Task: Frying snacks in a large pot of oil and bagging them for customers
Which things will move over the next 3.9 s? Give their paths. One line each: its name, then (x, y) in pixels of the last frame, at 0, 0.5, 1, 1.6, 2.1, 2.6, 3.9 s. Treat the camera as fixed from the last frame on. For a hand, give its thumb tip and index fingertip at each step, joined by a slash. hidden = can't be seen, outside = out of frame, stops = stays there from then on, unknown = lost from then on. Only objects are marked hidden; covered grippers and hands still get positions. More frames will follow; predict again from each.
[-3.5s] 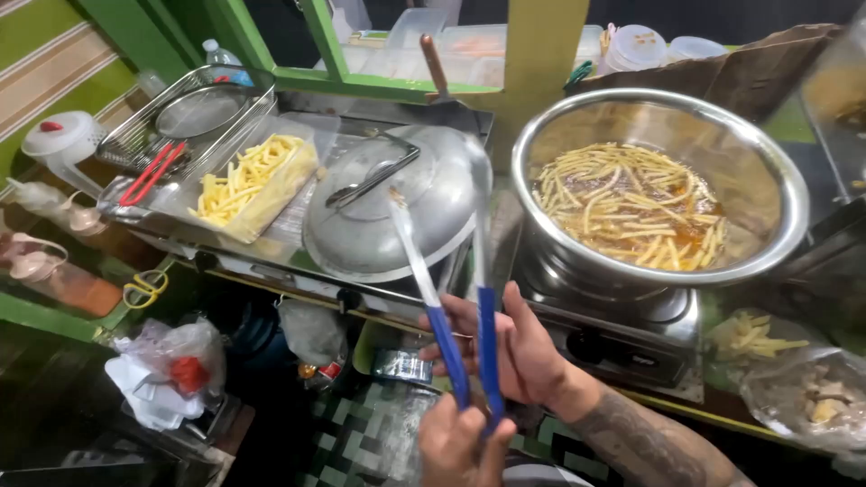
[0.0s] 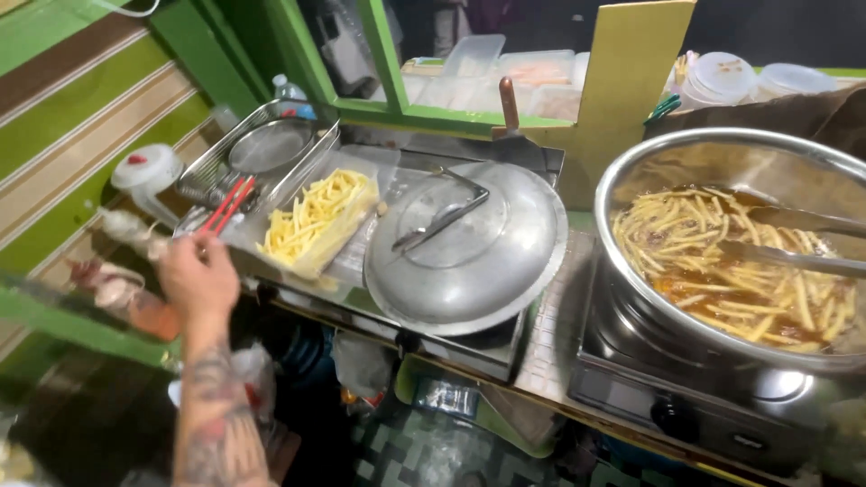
blue-handled metal tongs: hidden outside outside outside (858, 271) outside outside
red-handled mesh strainer: (267, 150) (384, 119) (587, 65) outside (856, 204) (734, 198) (727, 207)
batch of fried french fries: (724, 266) (724, 266) (724, 266) (724, 266) (734, 267) (747, 242) (699, 227)

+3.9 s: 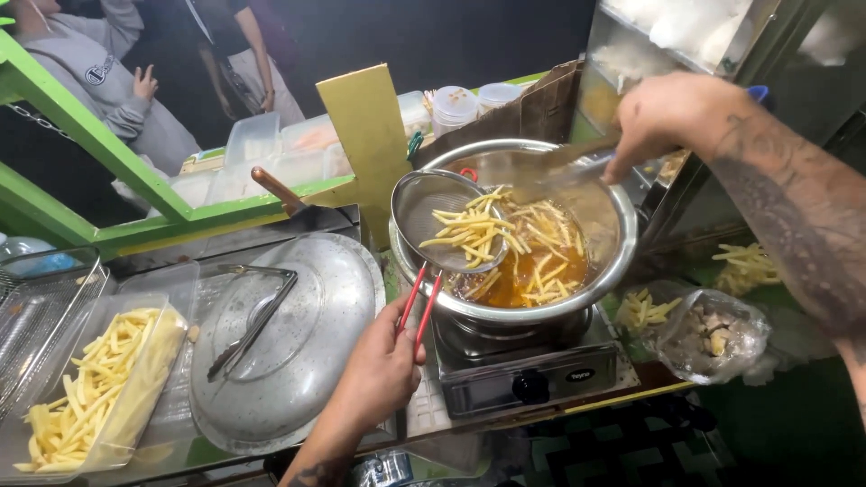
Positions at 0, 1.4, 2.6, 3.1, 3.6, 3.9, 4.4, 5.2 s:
blue-handled metal tongs: (589, 162) (631, 212) (554, 158) (601, 198) (488, 257) (490, 264) (579, 242) (620, 206)
red-handled mesh strainer: (448, 226) (450, 219) (468, 219) (440, 200) (443, 192) (449, 201) (438, 207) (434, 212)
batch of fried french fries: (474, 229) (473, 220) (488, 224) (463, 200) (472, 192) (481, 202) (470, 205) (460, 208)
left hand: (408, 329)/(419, 295) (414, 327)/(418, 297) (428, 327)/(434, 296) (409, 312)/(412, 283) (404, 304)/(412, 275) (403, 311)/(415, 280) (399, 317)/(409, 284) (403, 323)/(408, 290)
right hand: (604, 187)/(641, 170) (668, 231)/(664, 189) (586, 175)/(581, 131) (635, 224)/(666, 208) (482, 263)/(527, 283) (503, 291)/(520, 272) (609, 264)/(603, 240) (638, 237)/(670, 194)

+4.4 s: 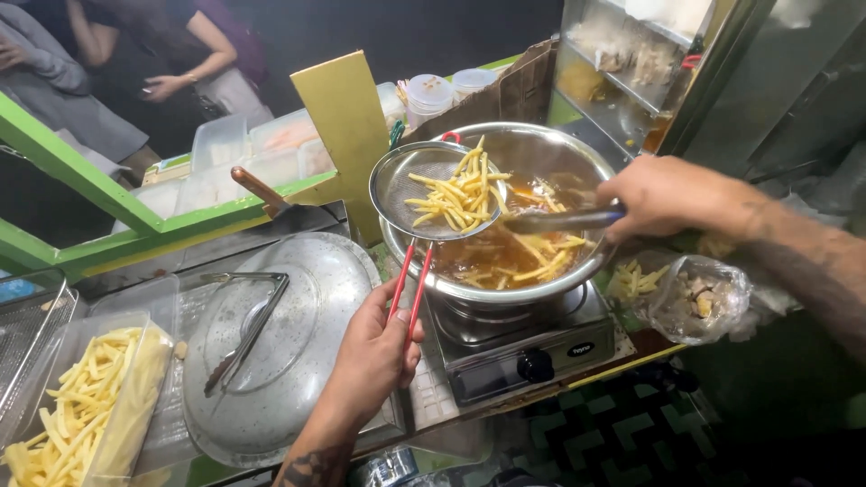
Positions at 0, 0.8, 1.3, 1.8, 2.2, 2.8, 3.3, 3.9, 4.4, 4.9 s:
blue-handled metal tongs: (575, 219) (614, 180) (584, 212) (600, 131) (606, 104) (585, 134) (215, 329) (235, 313) stops
red-handled mesh strainer: (434, 195) (431, 200) (435, 212) (434, 211) (448, 200) (456, 218) (477, 218) (494, 215) (514, 187) (552, 166)
batch of fried french fries: (460, 192) (454, 198) (456, 211) (454, 210) (473, 193) (469, 215) (494, 213) (515, 212) (522, 176) (547, 174)
left hand: (406, 309)/(410, 276) (411, 315)/(410, 282) (408, 328)/(410, 291) (415, 326)/(415, 288) (439, 317)/(431, 285) (459, 346)/(447, 311) (478, 342)/(464, 330) (493, 342)/(499, 316) (568, 400)/(522, 325) (515, 438)/(504, 396)
right hand: (608, 237)/(599, 214) (635, 208)/(660, 164) (617, 230)/(613, 206) (638, 156)/(632, 128) (621, 144)/(628, 91) (619, 195)/(630, 133) (230, 340)/(231, 333) (348, 318)/(355, 279) (568, 300)/(556, 295) (627, 248)/(611, 199)

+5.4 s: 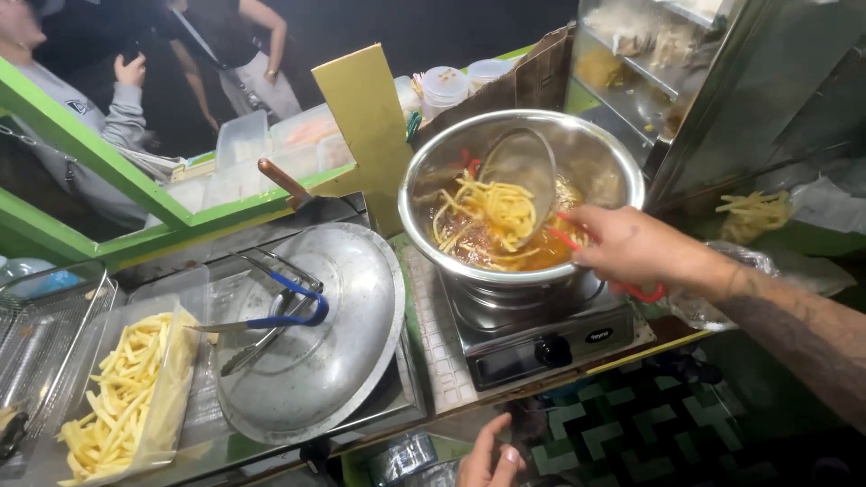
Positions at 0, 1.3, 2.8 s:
red-handled mesh strainer: (514, 196) (494, 239) (527, 183)
batch of fried french fries: (492, 210) (473, 225) (526, 164)
left hand: (511, 450)/(508, 413) (457, 346)/(460, 328) (532, 283)/(526, 260)
right hand: (581, 252)/(565, 214) (615, 291)/(580, 271) (618, 211)/(606, 197)

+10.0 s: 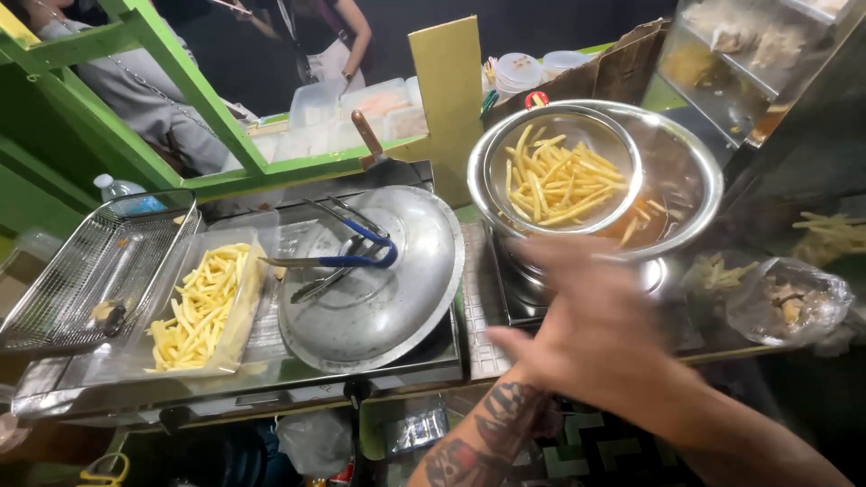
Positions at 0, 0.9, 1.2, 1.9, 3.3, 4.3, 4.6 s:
blue-handled metal tongs: (338, 241) (333, 135) (684, 24) (661, 138) (708, 146) (674, 161) (711, 117)
red-handled mesh strainer: (562, 173) (556, 140) (547, 133) (544, 133) (535, 146) (528, 159) (525, 161)
batch of fried french fries: (558, 179) (552, 145) (546, 136) (545, 134) (536, 149) (528, 160) (525, 162)
left hand: (616, 297)/(617, 290) (551, 242)/(553, 249) (535, 228)/(534, 242) (537, 239)/(538, 249) (531, 260)/(526, 266) (524, 263)/(519, 274) (524, 264)/(520, 274)
right hand: (503, 308)/(539, 238) (362, 184)/(389, 130) (710, 81)/(732, 24) (682, 144)/(683, 139) (768, 134)/(769, 120) (712, 160)/(705, 150) (747, 120)/(742, 101)

